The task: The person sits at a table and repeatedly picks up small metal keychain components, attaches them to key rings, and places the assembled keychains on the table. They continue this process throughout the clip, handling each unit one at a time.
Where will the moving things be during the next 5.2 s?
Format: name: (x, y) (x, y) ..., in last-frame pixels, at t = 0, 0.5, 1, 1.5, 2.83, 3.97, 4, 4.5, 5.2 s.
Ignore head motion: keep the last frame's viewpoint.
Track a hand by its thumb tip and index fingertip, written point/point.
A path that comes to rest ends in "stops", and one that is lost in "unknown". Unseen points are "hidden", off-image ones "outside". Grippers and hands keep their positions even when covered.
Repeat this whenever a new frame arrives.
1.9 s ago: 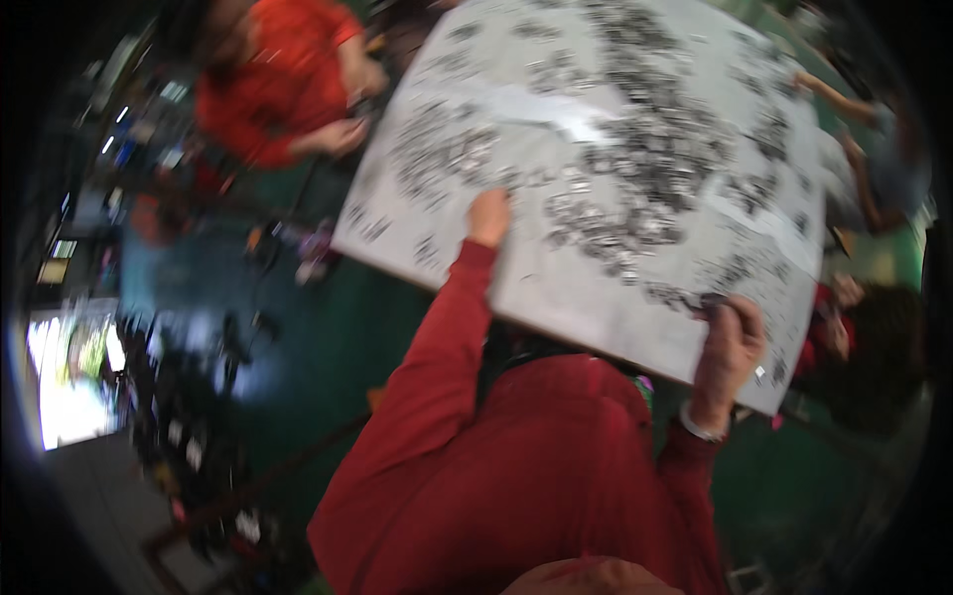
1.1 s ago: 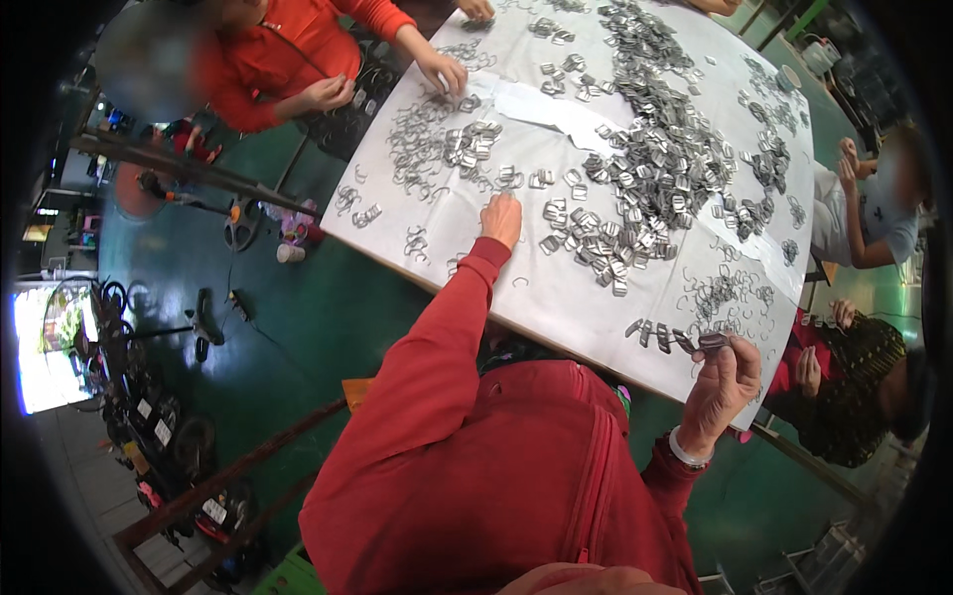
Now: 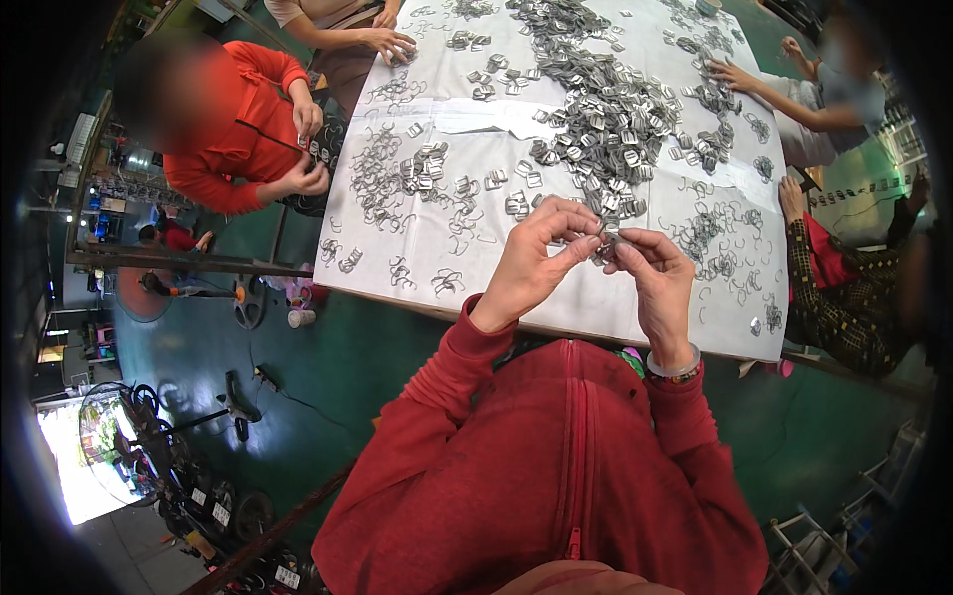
chain of metal buckles and hooks: (606, 247) (598, 242) (563, 222) (603, 232) (596, 224) (600, 241) (605, 244) (625, 233) (526, 262)
left hand: (595, 242)/(595, 233) (577, 228)/(578, 221) (538, 217)/(537, 209) (600, 239)/(596, 228) (489, 199)/(487, 195) (570, 229)/(571, 215) (580, 235)/(581, 222) (609, 235)/(605, 230) (469, 290)/(453, 279)
right hand: (621, 247)/(622, 233) (657, 217)/(654, 202) (594, 258)/(600, 236) (597, 252)/(601, 238) (631, 222)/(636, 198) (616, 256)/(615, 237) (618, 255)/(617, 236) (649, 246)/(656, 225) (639, 208)/(643, 178)

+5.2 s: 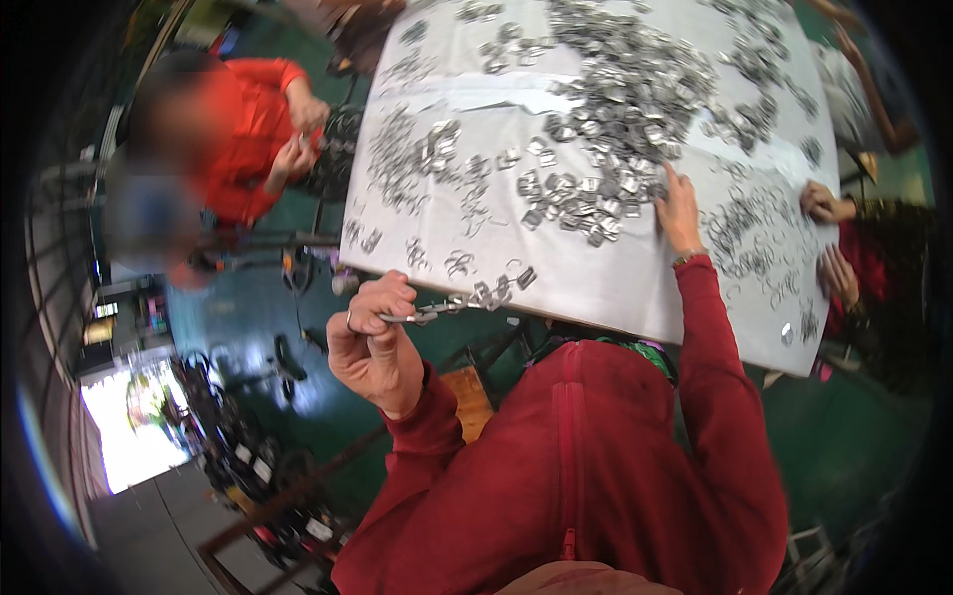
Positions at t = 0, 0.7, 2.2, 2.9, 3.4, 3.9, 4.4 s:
chain of metal buckles and hooks: (454, 305) (388, 364) (626, 261) hidden hidden hidden hidden
slotted metal buckle: (660, 187) (542, 218) hidden hidden hidden hidden hidden
left hand: (386, 338)/(377, 325) (389, 368)/(378, 359) (499, 188)/(493, 180) (373, 227)/(379, 222) (316, 352)/(300, 354) (304, 353)/(294, 356) (311, 427)/(294, 421)
right hand: (664, 198)/(667, 165) (549, 230)/(547, 206) (761, 228)/(754, 193) (387, 185)/(390, 169) (367, 268)/(354, 231) (319, 318)/(318, 295) (493, 170)/(464, 118)

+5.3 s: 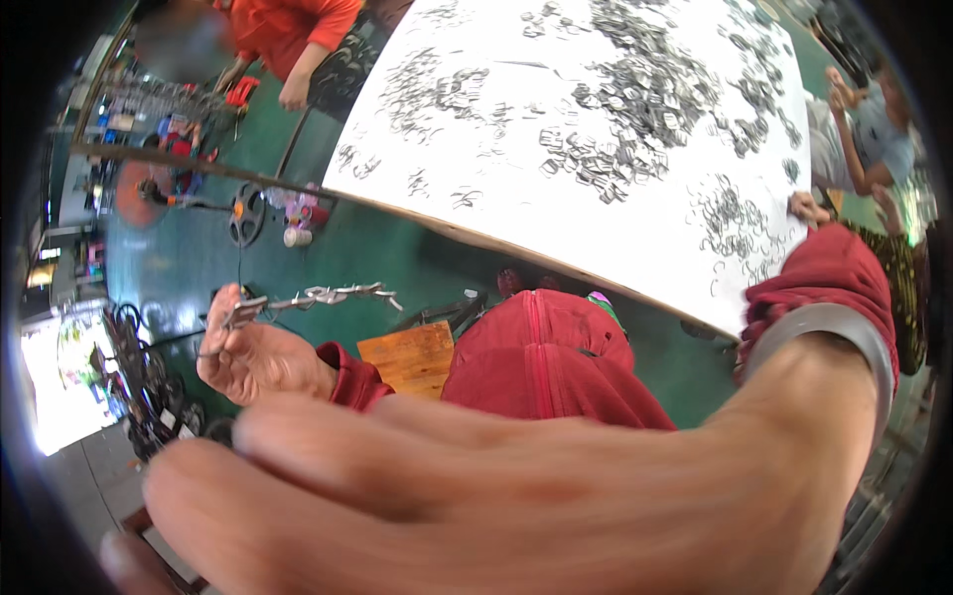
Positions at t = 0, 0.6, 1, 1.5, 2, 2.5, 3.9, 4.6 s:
chain of metal buckles and hooks: (305, 299) (326, 276) (306, 200) (378, 44) (429, 32) (591, 27) (304, 263) (501, 286)
wooden-top stool: (407, 358) (407, 358) (407, 358) (440, 405) (426, 406) hidden hidden hidden
slotted metal buckle: hidden hidden hidden hidden hidden hidden (630, 185) (520, 276)
left hand: (235, 337)/(223, 318) (198, 301)/(183, 288) (142, 193)/(140, 175) outside outside unknown
right hand: (561, 441)/(504, 429) (444, 534)/(361, 530) (632, 318)/(609, 273) (452, 373)/(487, 370) (446, 373)/(454, 372) (449, 396)/(456, 393) (617, 189)/(634, 178) (524, 283)/(533, 267)

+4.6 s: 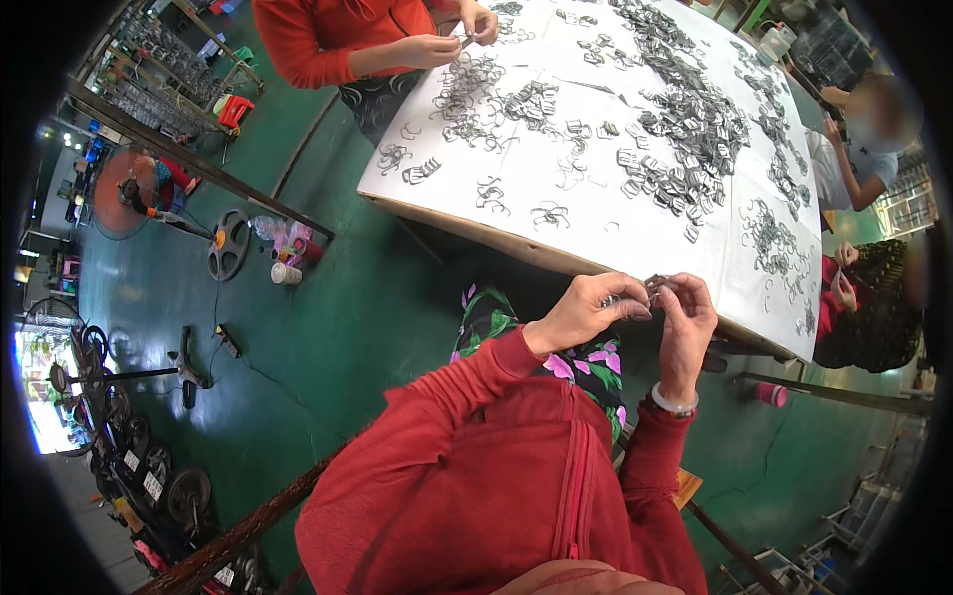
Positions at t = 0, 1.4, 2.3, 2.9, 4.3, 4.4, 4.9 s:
chain of metal buckles and hooks: (643, 295) (637, 308) (655, 308) (662, 319) (651, 302) (636, 296) (636, 300)
slotted metal buckle: (691, 234) (691, 234) (691, 234) (691, 234) (659, 293) (654, 293) hidden
left hand: (640, 309)/(643, 303) (555, 164)/(554, 162) (644, 310)/(649, 302) (656, 314)/(659, 309) (635, 310)/(640, 300) (628, 296)/(633, 280) (552, 160)/(554, 156)
right hand: (663, 291)/(671, 274) (641, 318)/(649, 307) (656, 316)/(660, 305) (679, 320)/(679, 313) (664, 304)/(670, 290) (658, 303)/(665, 291) (656, 305)/(662, 291)

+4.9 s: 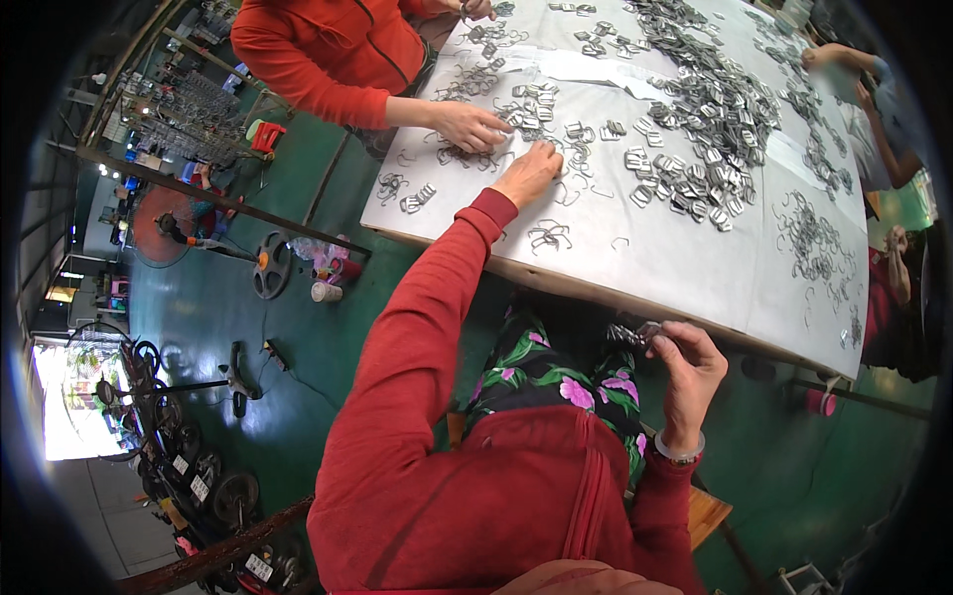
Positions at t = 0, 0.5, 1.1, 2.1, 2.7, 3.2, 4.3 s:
chain of metal buckles and hooks: (633, 335) (632, 345) (656, 325) (632, 340) (645, 328) (648, 337) (635, 349)
slotted metal buckle: hidden hidden hidden (687, 250) (665, 294) (664, 325) hidden
left hand: (553, 171)/(554, 166) (634, 321)/(636, 311) (648, 320)/(652, 309) (630, 334)/(636, 330) (638, 341)/(639, 334) (642, 344)/(645, 336) (612, 210)/(617, 205)
right hand: (656, 339)/(664, 323) (653, 344)/(661, 329) (740, 290)/(738, 272) (690, 245)/(689, 236) (672, 292)/(669, 277) (670, 334)/(675, 313) (659, 349)/(661, 333)

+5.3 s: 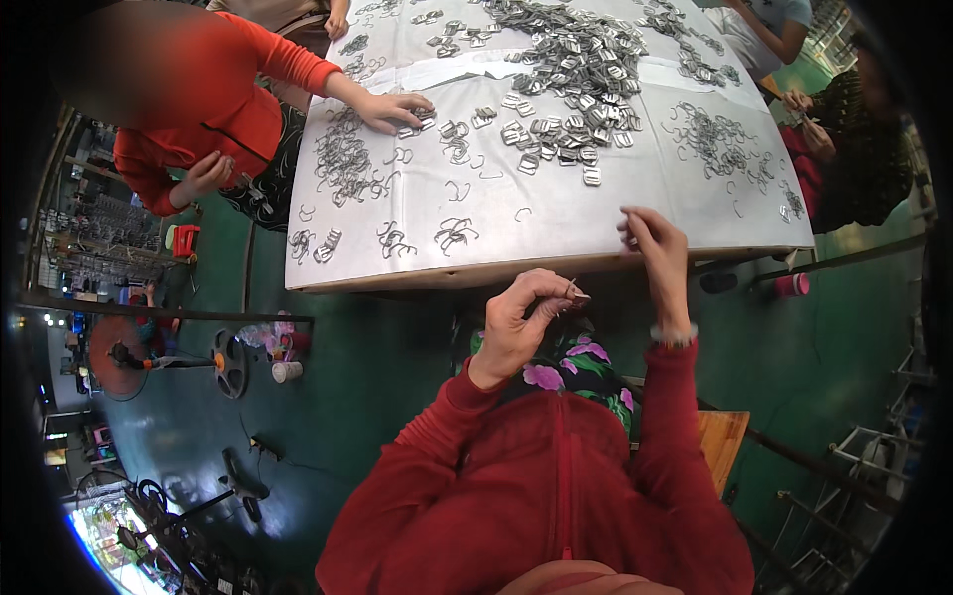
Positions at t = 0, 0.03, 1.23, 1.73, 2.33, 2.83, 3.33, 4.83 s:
chain of metal buckles and hooks: (576, 299) (581, 300) (559, 297) (558, 286) (575, 292) (595, 273) (595, 259) (565, 291)
slotted metal buckle: (591, 176) (591, 176) (566, 281) hidden hidden hidden hidden hidden
left hand: (567, 301)/(567, 296) (568, 300)/(568, 296) (550, 301)/(551, 292) (476, 161)/(473, 158) (511, 192)/(511, 190) (593, 274)/(587, 262) (591, 265)/(587, 253) (568, 290)/(566, 284)
right hand: (628, 212)/(621, 205) (621, 199)/(620, 189) (575, 288)/(578, 268) (582, 288)/(581, 272) (608, 275)/(606, 258) (607, 273)/(609, 250) (607, 268)/(613, 250) (607, 226)/(606, 202)

